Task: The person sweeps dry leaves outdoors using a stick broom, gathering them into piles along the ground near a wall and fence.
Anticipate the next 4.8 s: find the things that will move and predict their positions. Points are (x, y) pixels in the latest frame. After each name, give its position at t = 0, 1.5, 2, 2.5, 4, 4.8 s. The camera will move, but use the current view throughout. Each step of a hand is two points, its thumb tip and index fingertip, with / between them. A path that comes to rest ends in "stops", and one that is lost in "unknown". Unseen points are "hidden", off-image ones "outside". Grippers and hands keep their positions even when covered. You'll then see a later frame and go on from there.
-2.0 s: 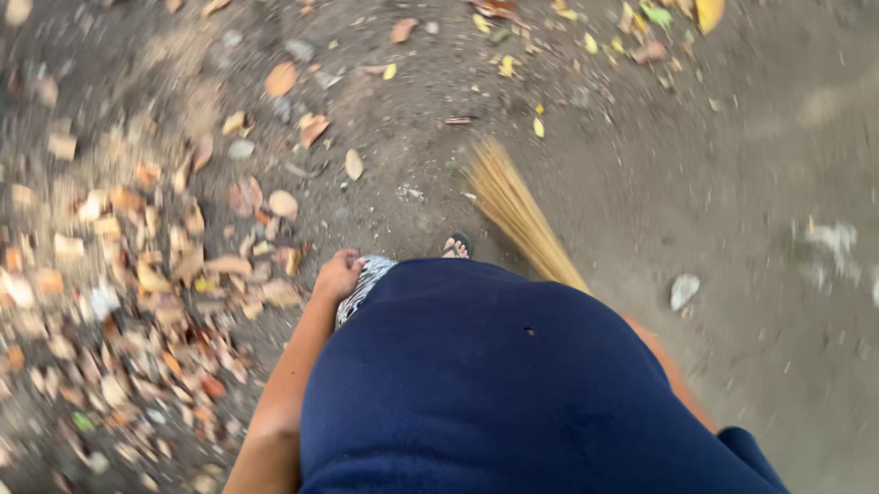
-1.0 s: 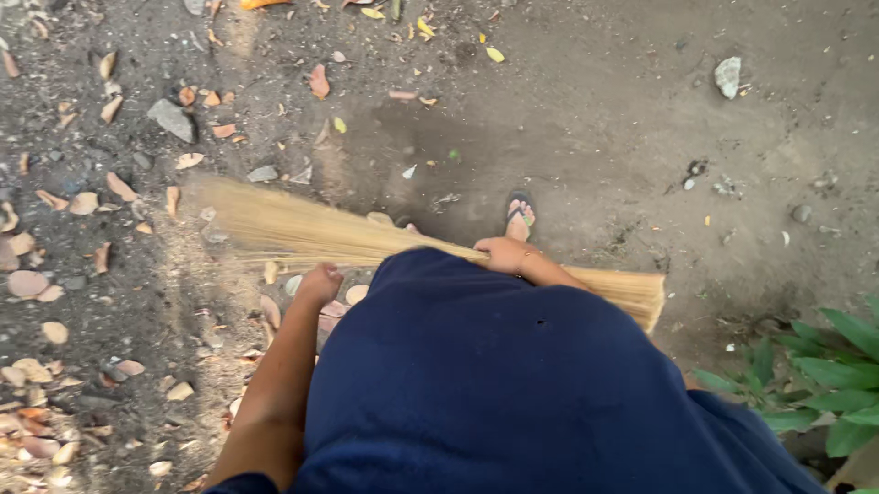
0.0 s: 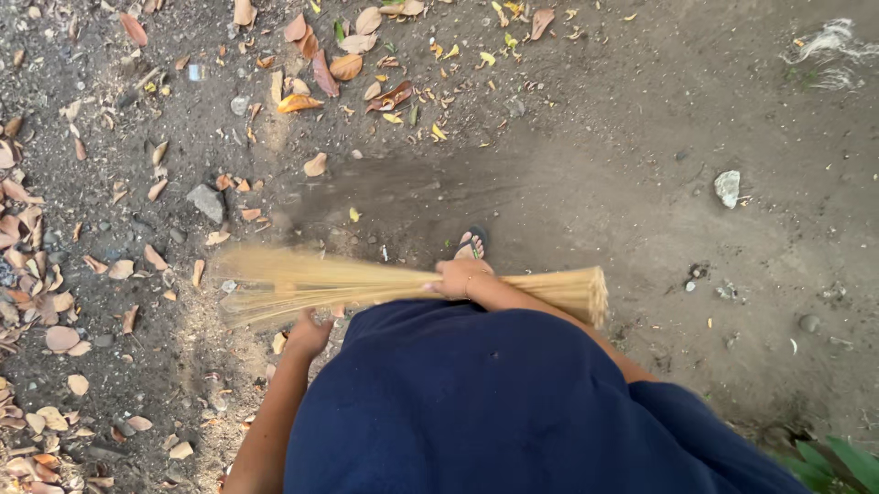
straw-colored stick broom: (405, 284) (543, 137) (640, 82) (560, 17) outside outside
left hand: (336, 314)/(315, 305) (327, 143)/(318, 136) (311, 128)/(299, 128) (372, 63)/(353, 58) outside outside
right hand: (430, 287)/(449, 275) (554, 149)/(567, 163) (574, 94)/(588, 97) (578, 22)/(580, 40) outside outside

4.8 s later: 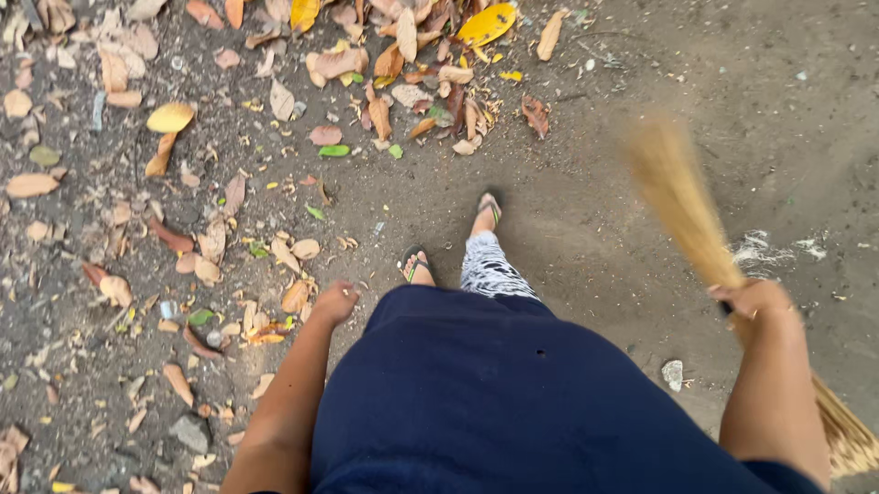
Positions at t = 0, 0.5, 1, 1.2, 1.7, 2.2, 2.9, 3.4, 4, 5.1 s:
straw-colored stick broom: (722, 274) (441, 210) (772, 156) (838, 123) (459, 118) (793, 26) (440, 22) outside outside outside
pile of dry leaves: (405, 55) (405, 55) (405, 55) (405, 55) outside outside outside outside outside outside
left hand: (360, 292)/(350, 284) (373, 271)/(351, 263) (407, 225)/(388, 218) (404, 226)/(385, 221) (382, 171)/(362, 165) (350, 139)/(336, 135) (354, 101)/(342, 106) (361, 62)/(350, 72) outside outside
right hand: (692, 290)/(713, 284) (474, 227)/(470, 211) (786, 163)/(790, 167) (780, 130)/(801, 131) (503, 127)/(504, 115) (743, 42)/(768, 53) (485, 26)/(483, 28) outside outside outside

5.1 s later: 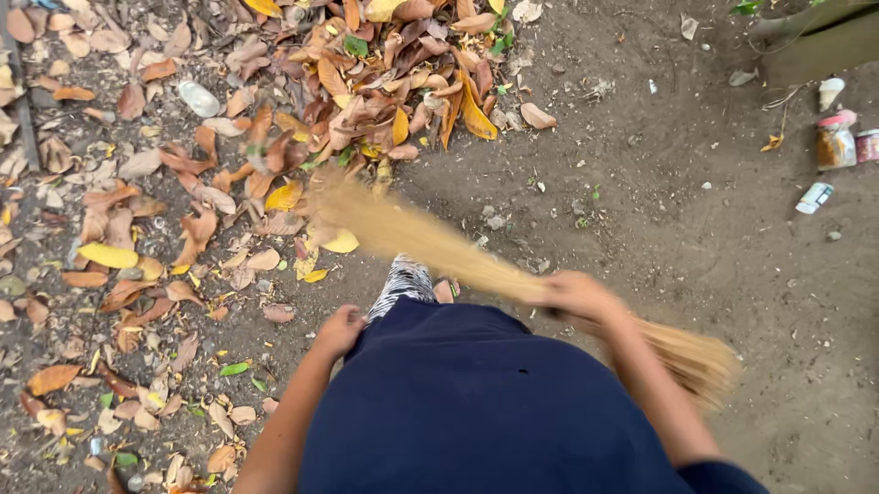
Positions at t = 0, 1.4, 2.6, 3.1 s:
straw-colored stick broom: (515, 284) (707, 132) (547, 78) (650, 23)
pile of dry leaves: (371, 96) (292, 39) (296, 9) outside
left hand: (365, 316)/(355, 307) (328, 198)/(320, 189) (363, 173)/(347, 175) (368, 143)/(355, 144)
right hand: (528, 304)/(542, 305) (671, 144)/(701, 161) (548, 86)/(565, 97) (662, 33)/(662, 41)

